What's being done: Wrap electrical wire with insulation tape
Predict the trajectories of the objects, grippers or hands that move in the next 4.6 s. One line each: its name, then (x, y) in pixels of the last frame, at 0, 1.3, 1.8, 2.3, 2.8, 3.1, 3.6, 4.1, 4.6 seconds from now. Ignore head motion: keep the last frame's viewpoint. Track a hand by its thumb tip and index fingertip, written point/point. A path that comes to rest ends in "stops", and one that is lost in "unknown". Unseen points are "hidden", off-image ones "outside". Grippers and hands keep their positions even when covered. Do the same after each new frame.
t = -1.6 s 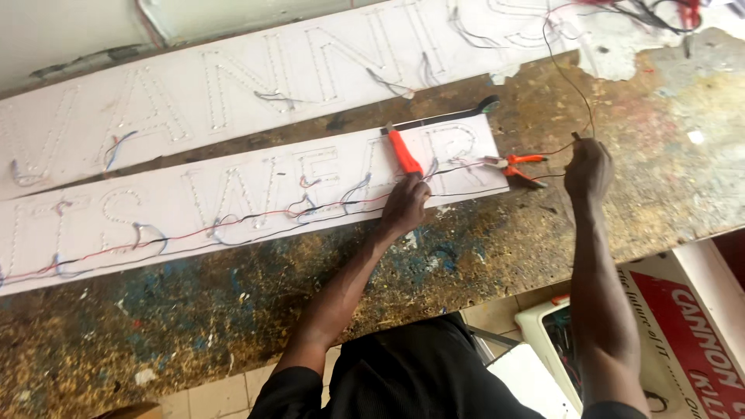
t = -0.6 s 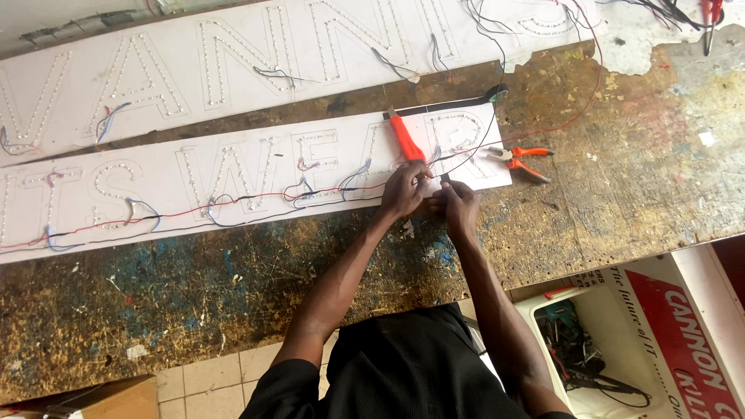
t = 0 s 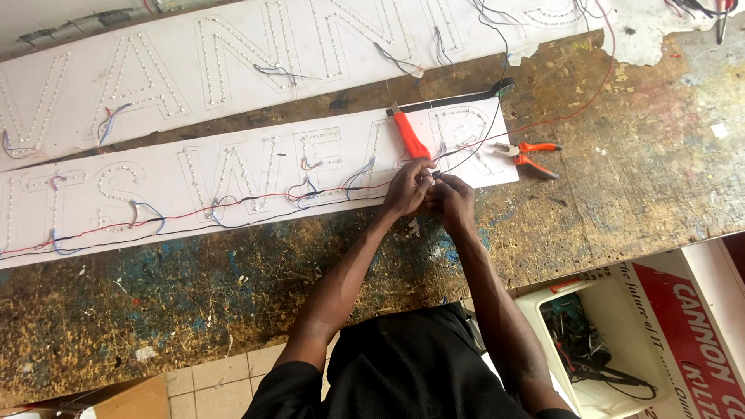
black electrical wire: (428, 178) (430, 189) (433, 188) (435, 193) (432, 185) (438, 185) (439, 182) (436, 185) (434, 187)
left hand: (431, 178)/(436, 167) (430, 183)/(434, 187) (435, 191)/(434, 191) (440, 186)/(439, 185) (435, 182)/(443, 171) (439, 187)/(436, 188) stops
right hand: (436, 181)/(435, 178) (438, 184)/(432, 194) (440, 178)/(434, 190) (465, 156)/(471, 142) (436, 179)/(440, 176) (439, 174)/(441, 176) (438, 173)/(440, 178) (449, 175)/(453, 168) (443, 195)/(438, 167)

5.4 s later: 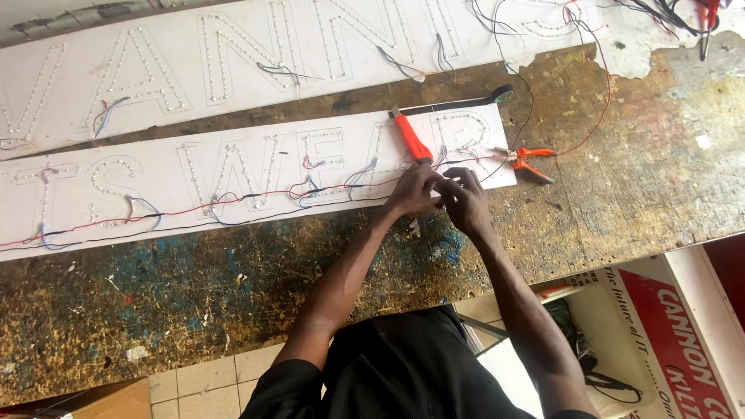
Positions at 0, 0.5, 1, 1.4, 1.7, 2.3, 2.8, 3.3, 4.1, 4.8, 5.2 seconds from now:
right hand: (439, 187)/(437, 189) (449, 179)/(444, 155) (446, 169)/(450, 168) (449, 173)/(449, 176) (449, 174)/(448, 176) (453, 199)/(440, 175) (440, 189)/(437, 191) (451, 176)/(440, 182) (452, 175)/(448, 172) (453, 184)/(444, 166) (444, 190)/(437, 190)

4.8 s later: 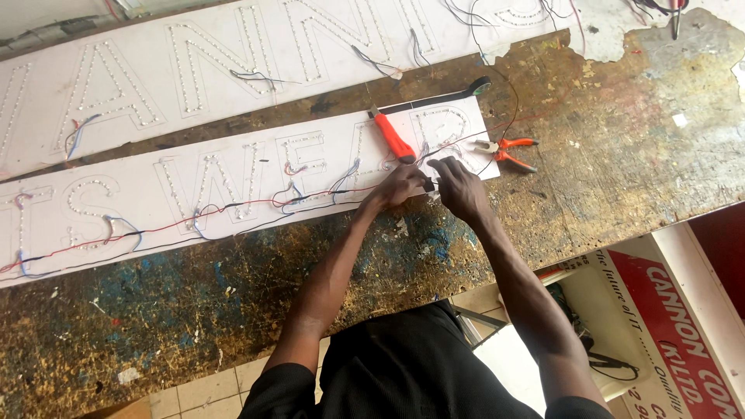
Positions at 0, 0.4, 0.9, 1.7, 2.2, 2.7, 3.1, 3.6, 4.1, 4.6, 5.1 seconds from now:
left hand: (427, 182)/(431, 184) (424, 180)/(428, 186) (426, 189)/(425, 195) (426, 190)/(431, 185) (429, 182)/(433, 182) (428, 183)/(434, 184) (427, 185)/(433, 188) (421, 192)/(421, 199) (429, 193)/(427, 180) (432, 189)/(431, 189) (428, 181)/(430, 189)
right hand: (440, 179)/(429, 163) (431, 186)/(424, 187) (435, 175)/(432, 181) (440, 172)/(442, 165) (442, 188)/(441, 177) (431, 182)/(439, 175) (434, 188)/(430, 190) (432, 180)/(428, 181) (428, 175)/(429, 177) (436, 194)/(443, 170) (425, 192)/(430, 185)

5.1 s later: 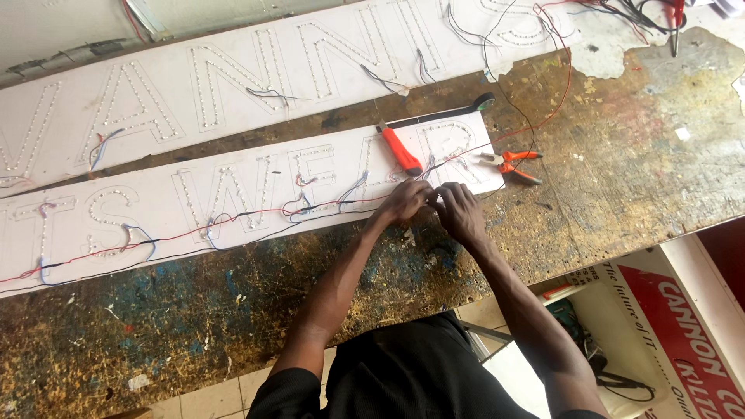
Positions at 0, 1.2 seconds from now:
right hand: (430, 200)/(434, 193) (431, 191)/(439, 174)

